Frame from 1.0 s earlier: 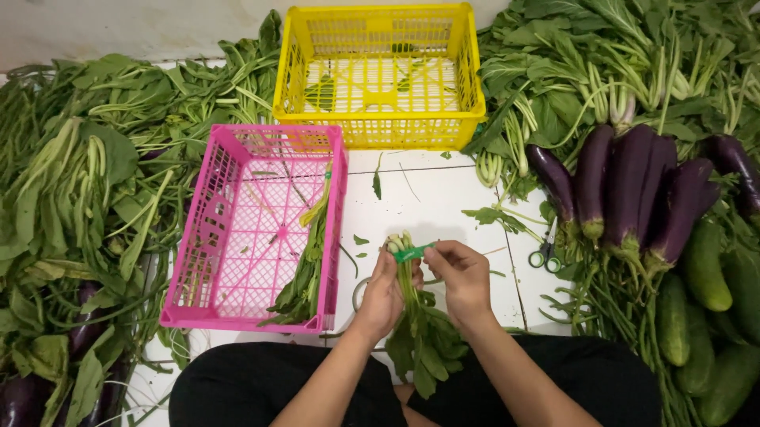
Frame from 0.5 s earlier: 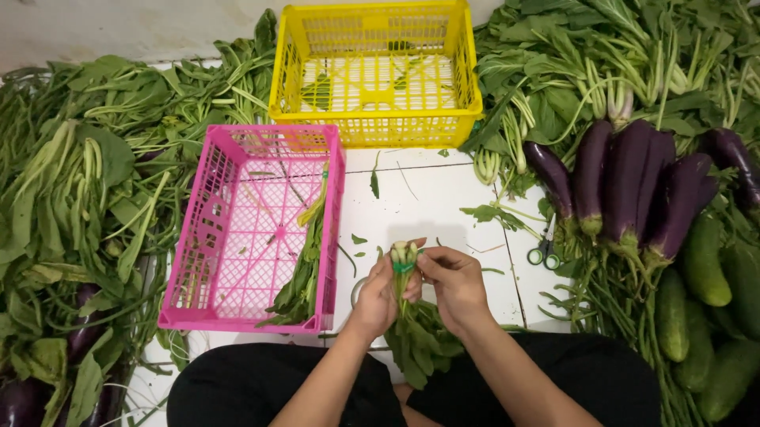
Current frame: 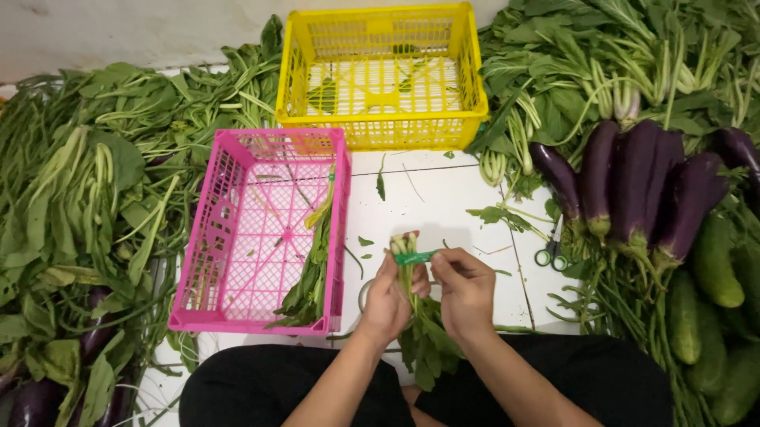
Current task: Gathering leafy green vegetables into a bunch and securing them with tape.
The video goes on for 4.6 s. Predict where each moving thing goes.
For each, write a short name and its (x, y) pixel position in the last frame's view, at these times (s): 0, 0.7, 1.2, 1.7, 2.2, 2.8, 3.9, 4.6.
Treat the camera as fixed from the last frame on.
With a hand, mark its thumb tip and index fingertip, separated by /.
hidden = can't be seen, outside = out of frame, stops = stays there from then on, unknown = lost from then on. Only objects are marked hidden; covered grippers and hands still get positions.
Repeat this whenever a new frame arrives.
bunch of leafy greens with green tape: (418, 312) (425, 318) (424, 321) (426, 325) (404, 299) (430, 306) (455, 279) (404, 266)
left hand: (385, 249)/(415, 238) (393, 256)/(425, 252) (406, 256)/(444, 273) (416, 266)/(442, 279) (358, 236)/(387, 233) (386, 245)/(432, 240) (434, 295)/(442, 289) (414, 250)/(434, 251)
right hand: (434, 255)/(431, 258) (439, 253)/(435, 259) (435, 266)/(432, 271) (438, 274)/(432, 243) (393, 305)/(387, 297) (422, 300)/(413, 299) (461, 268)/(455, 233) (410, 255)/(392, 230)

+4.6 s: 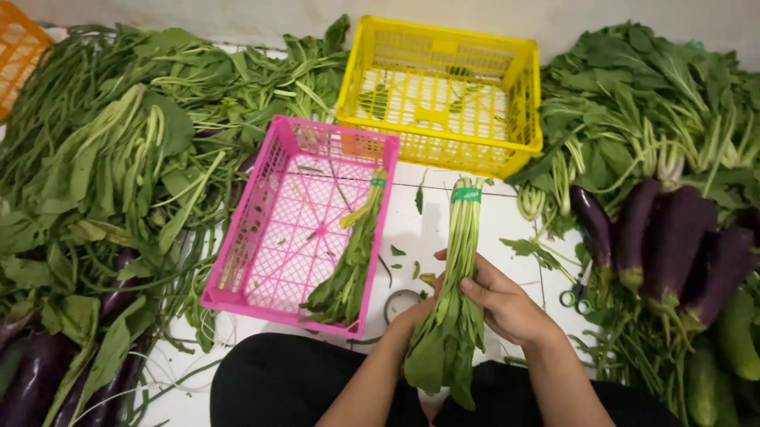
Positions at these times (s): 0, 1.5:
bunch of leafy greens with green tape: (454, 291) (417, 313)
left hand: (466, 277)/(478, 280) (394, 224)/(435, 234)
right hand: (467, 282)/(448, 253) (422, 311)/(408, 279)

